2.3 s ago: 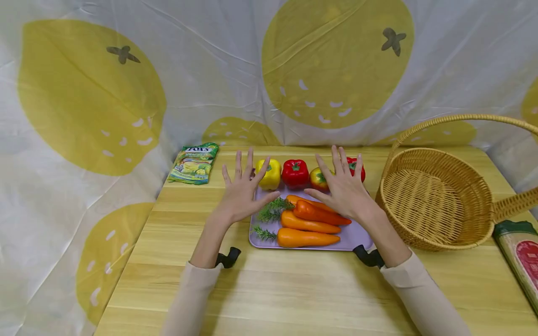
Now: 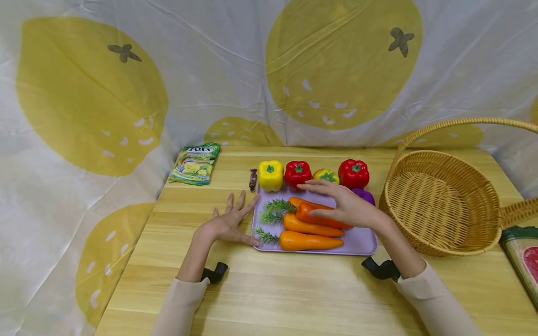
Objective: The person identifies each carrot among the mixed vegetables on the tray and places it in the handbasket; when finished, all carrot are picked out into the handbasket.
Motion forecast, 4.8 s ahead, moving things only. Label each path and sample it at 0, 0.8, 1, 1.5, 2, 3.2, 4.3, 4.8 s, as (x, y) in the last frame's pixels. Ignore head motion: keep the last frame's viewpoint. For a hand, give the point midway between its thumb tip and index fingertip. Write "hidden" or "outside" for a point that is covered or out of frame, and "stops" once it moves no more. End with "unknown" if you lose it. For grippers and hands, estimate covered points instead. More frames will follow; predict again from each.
dark orange carrot: (319, 216) (319, 215) (319, 215) (327, 210) (398, 195) (442, 180) (437, 184) (437, 184)
right hand: (298, 202) (299, 213) (299, 213) (307, 208) (377, 191) (417, 171) (421, 164) (384, 191)

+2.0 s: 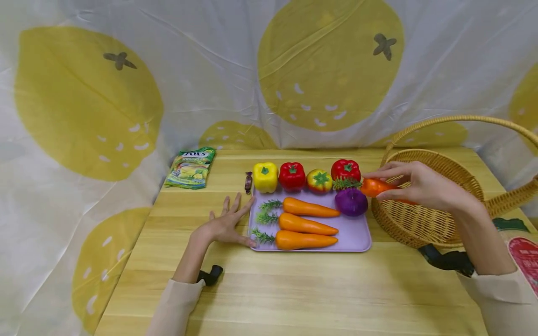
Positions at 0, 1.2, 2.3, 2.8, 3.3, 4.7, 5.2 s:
dark orange carrot: (387, 191) (429, 176) (425, 179) stops
right hand: (367, 188) (406, 169) (409, 162) (374, 188) (311, 201) (291, 206) (291, 206)

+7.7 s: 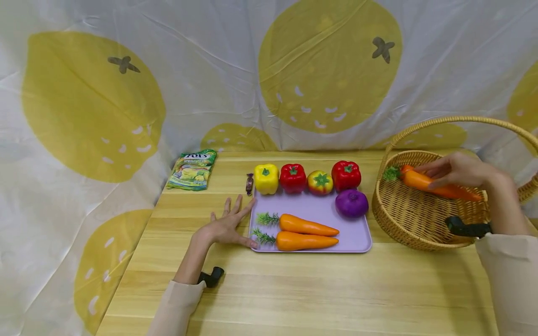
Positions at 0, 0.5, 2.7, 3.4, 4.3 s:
orange carrot: (438, 187) (428, 192) (417, 195) stops
right hand: (417, 179) (408, 186) (414, 179) (365, 209) (291, 217)

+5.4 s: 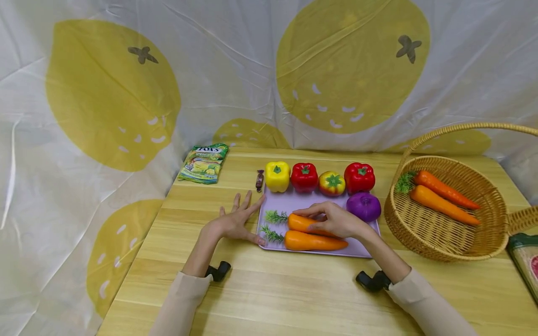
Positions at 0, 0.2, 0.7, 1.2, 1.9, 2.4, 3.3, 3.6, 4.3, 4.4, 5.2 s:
orange carrot: (314, 226) (314, 226) (315, 226) (329, 216) (380, 199) (439, 194) (473, 195) (462, 187) (455, 193) (454, 193) (451, 197)
right hand: (295, 222) (295, 222) (296, 222) (311, 211) (363, 192) (420, 185) (450, 179) (443, 175) (434, 184) (434, 183) (429, 189)

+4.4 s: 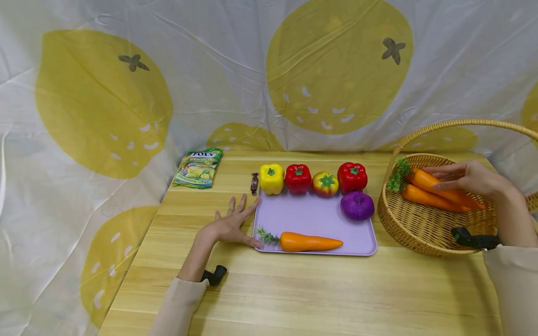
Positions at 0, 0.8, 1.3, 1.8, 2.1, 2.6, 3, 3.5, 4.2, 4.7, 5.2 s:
orange carrot: (443, 189) (440, 193) (435, 202) stops
right hand: (424, 180) (420, 186) (416, 192) (417, 193) (419, 192) (420, 178) (390, 190) (319, 216) (292, 237) stops

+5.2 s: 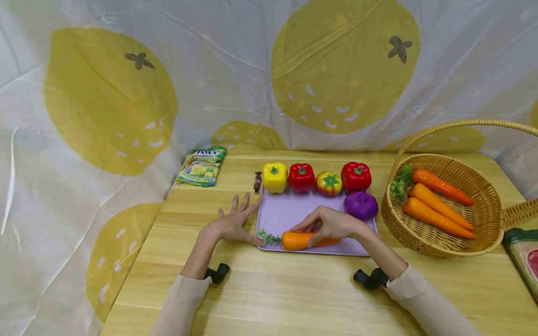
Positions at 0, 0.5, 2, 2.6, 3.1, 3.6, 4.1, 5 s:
orange carrot: (310, 241) (314, 240) (438, 190) (458, 189) (452, 188) (449, 188) (448, 190) (444, 194)
right hand: (294, 239) (298, 239) (426, 185) (440, 181) (434, 181) (431, 182) (431, 183) (427, 188)

